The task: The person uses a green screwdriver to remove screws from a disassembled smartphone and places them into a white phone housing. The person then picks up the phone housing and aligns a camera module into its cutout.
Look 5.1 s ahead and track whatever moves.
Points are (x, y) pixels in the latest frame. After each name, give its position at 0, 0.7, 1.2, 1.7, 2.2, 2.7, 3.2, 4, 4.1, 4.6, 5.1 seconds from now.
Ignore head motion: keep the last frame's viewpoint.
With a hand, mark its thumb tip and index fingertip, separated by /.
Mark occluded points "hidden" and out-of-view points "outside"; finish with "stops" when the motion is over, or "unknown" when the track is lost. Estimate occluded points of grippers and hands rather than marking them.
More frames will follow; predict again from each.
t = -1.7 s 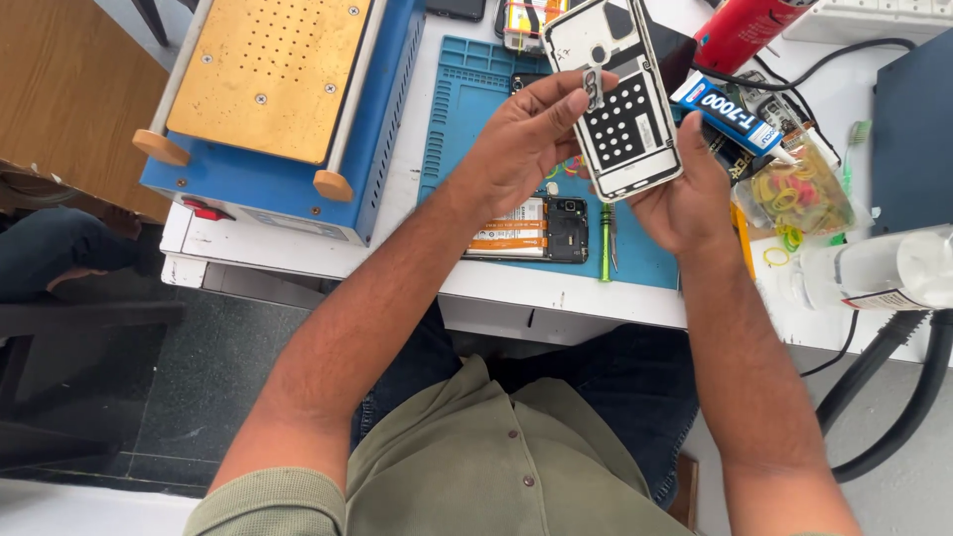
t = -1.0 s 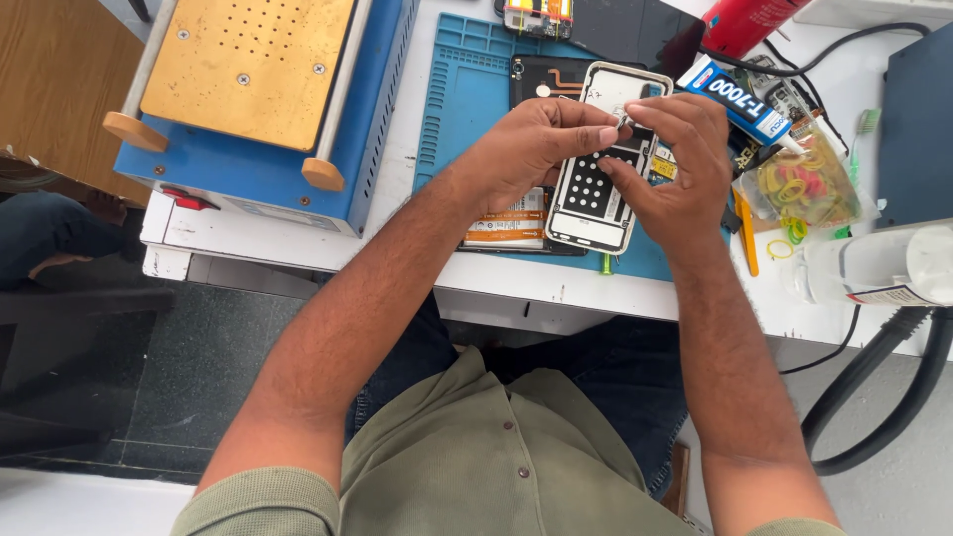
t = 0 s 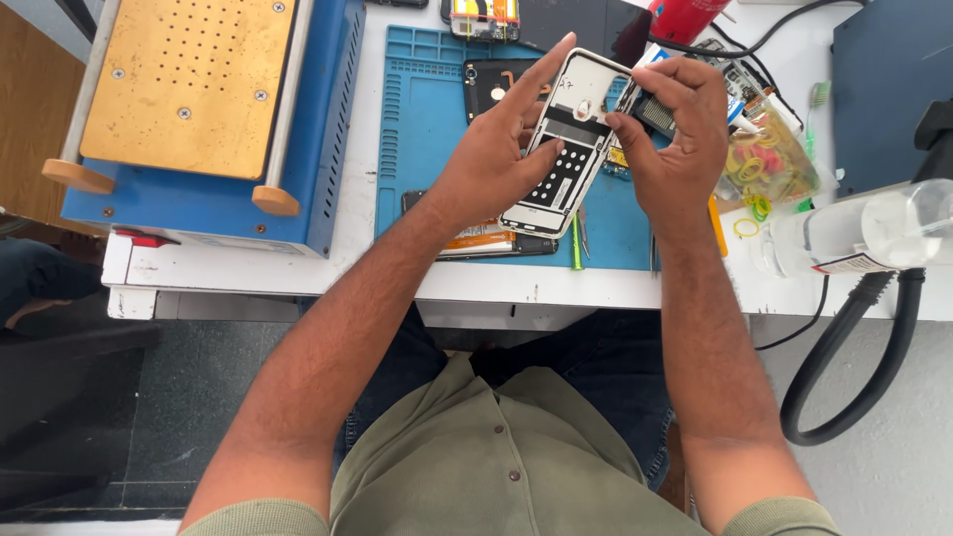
white phone housing: (570, 143) (559, 132) (562, 140) (568, 138) (573, 142) (570, 139) (562, 130) (569, 137) (572, 140) (586, 155) (576, 138)
small camera lens module: (628, 98) (668, 106) (610, 96) (615, 97) (617, 96) (617, 91) (610, 103) (644, 91) (645, 92) (635, 108) (621, 90)
left hand: (564, 147)/(558, 36) (547, 125)/(547, 28) (548, 130)/(558, 39) (551, 132)/(560, 50) (558, 141)/(561, 55) (559, 141)/(561, 50) (543, 125)/(544, 37) (556, 138)/(548, 44) (560, 140)/(553, 46) (574, 159)/(577, 61) (565, 142)/(554, 44)
right hand: (601, 117)/(634, 78) (658, 134)/(661, 92) (590, 117)/(624, 80) (592, 122)/(626, 79) (614, 107)/(627, 80) (595, 118)/(627, 82) (611, 106)/(637, 106) (623, 105)/(654, 79) (620, 106)/(653, 82) (622, 105)/(652, 97) (602, 115)/(625, 76)

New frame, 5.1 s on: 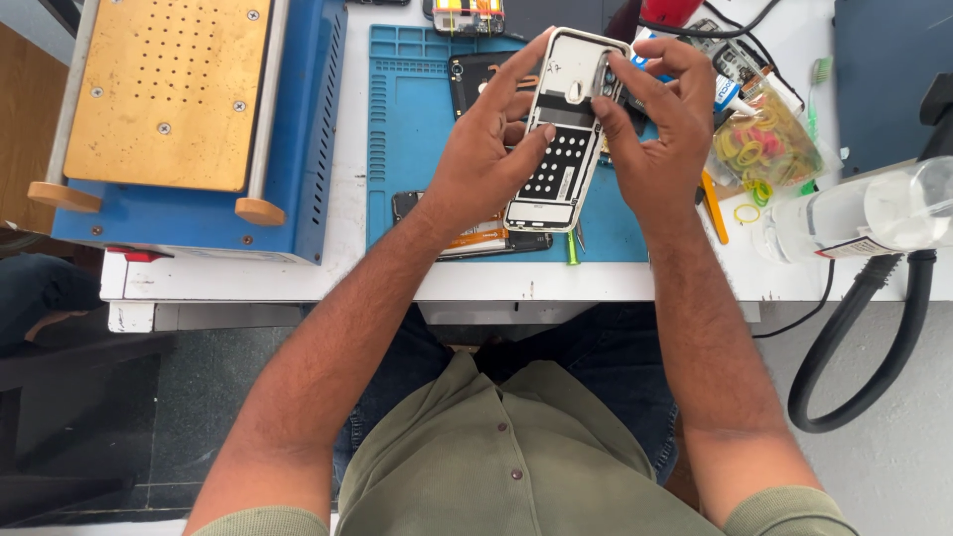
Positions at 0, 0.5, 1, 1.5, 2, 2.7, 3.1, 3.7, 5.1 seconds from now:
white phone housing: (566, 131) (568, 137) (579, 138) (574, 142) (550, 124) (617, 69) (646, 60) (679, 48) (577, 101)
small camera lens module: (609, 79) (616, 84) (624, 76) (620, 81) (589, 57) hidden hidden hidden (601, 55)
disassembled black smartphone with orange flex cables: (472, 231) (472, 231) (472, 231) (472, 231) (472, 231) (472, 231) (489, 224) (481, 125) (463, 43)
left hand: (554, 136)/(538, 36) (557, 143)/(554, 44) (568, 155)/(555, 44) (571, 161)/(560, 44) (535, 111)/(518, 29) (491, 229)/(485, 168) (489, 255)/(489, 178) (476, 105)/(479, 66) outside
right hand: (591, 106)/(613, 65) (596, 100)/(622, 72) (611, 92)/(646, 70) (608, 97)/(638, 71) (636, 93)/(614, 45) (663, 72)/(607, 56) (704, 48)/(636, 55) (748, 43)/(652, 35) (603, 128)/(631, 78)

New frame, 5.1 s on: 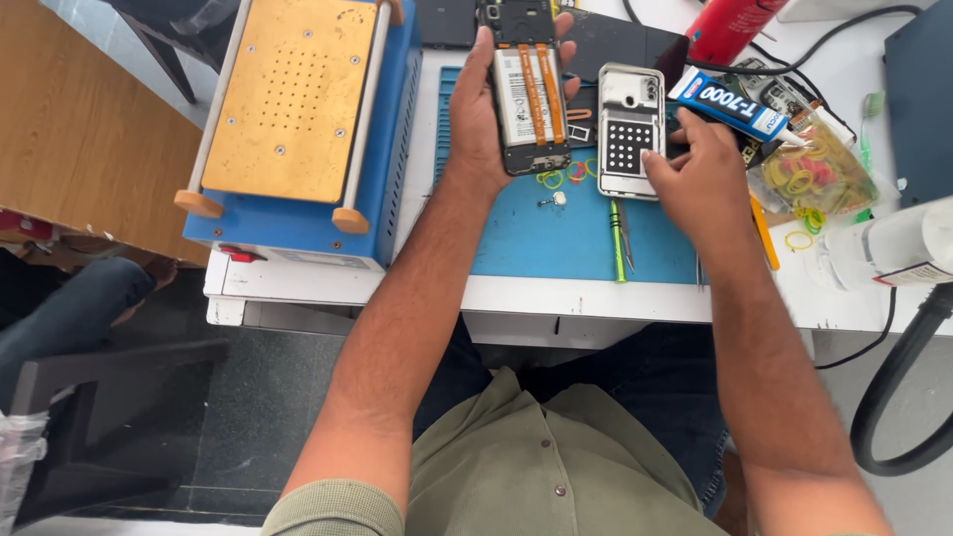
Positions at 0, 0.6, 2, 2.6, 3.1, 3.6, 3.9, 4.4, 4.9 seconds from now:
white phone housing: (630, 131) (634, 153) stops
disassembled black smartphone with orange flex cables: (529, 80) (526, 77) (616, 125) (614, 128) (608, 128) (605, 129) (607, 128) (602, 123) (604, 131)
small white fingerprint sensor: (558, 198) (560, 198) (627, 95) (623, 100) (615, 103) (617, 99) stops
left hand: (479, 38)/(535, 11) (482, 39)/(541, 7) (588, 87)/(609, 62) (594, 110)/(608, 68) (592, 103)/(614, 83) (591, 98)/(611, 79) (592, 102)/(613, 75) (589, 98)/(606, 71) (596, 103)/(610, 75)
right hand: (651, 157)/(679, 112) (561, 206)/(562, 191) (634, 91)/(639, 84) (629, 95)/(633, 89) (622, 102)/(626, 93) (637, 98)/(639, 81) (645, 94)/(690, 33) (615, 112)/(626, 91) (618, 112)/(630, 100)

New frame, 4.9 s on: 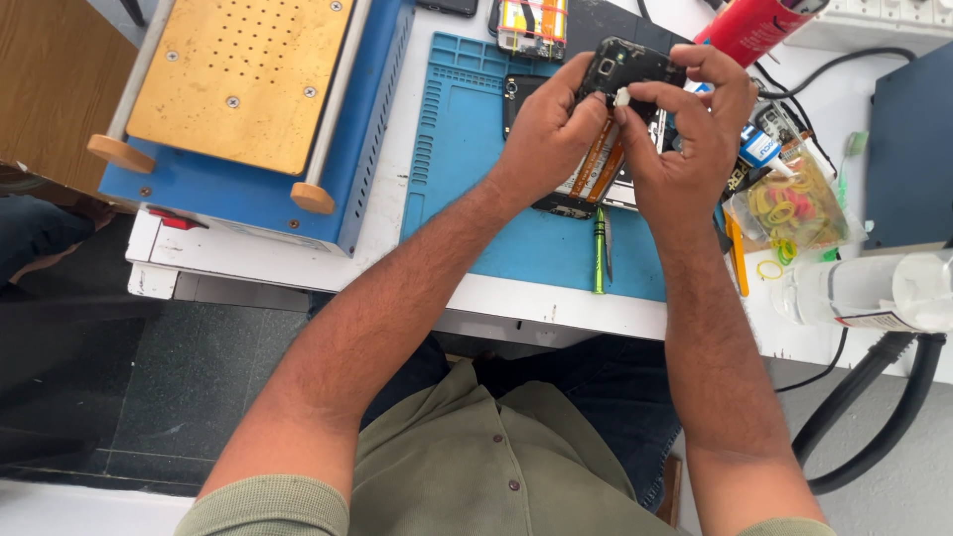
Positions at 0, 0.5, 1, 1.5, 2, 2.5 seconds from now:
left hand: (596, 100)/(614, 72) (597, 98)/(614, 68) (598, 98)/(612, 68) (600, 98)/(611, 62) (603, 99)/(608, 58) (625, 104)/(630, 78)
right hand: (618, 114)/(633, 103) (625, 111)/(641, 85) (624, 112)/(633, 97) (628, 108)/(637, 91) (629, 109)/(636, 101) (634, 109)/(692, 51)

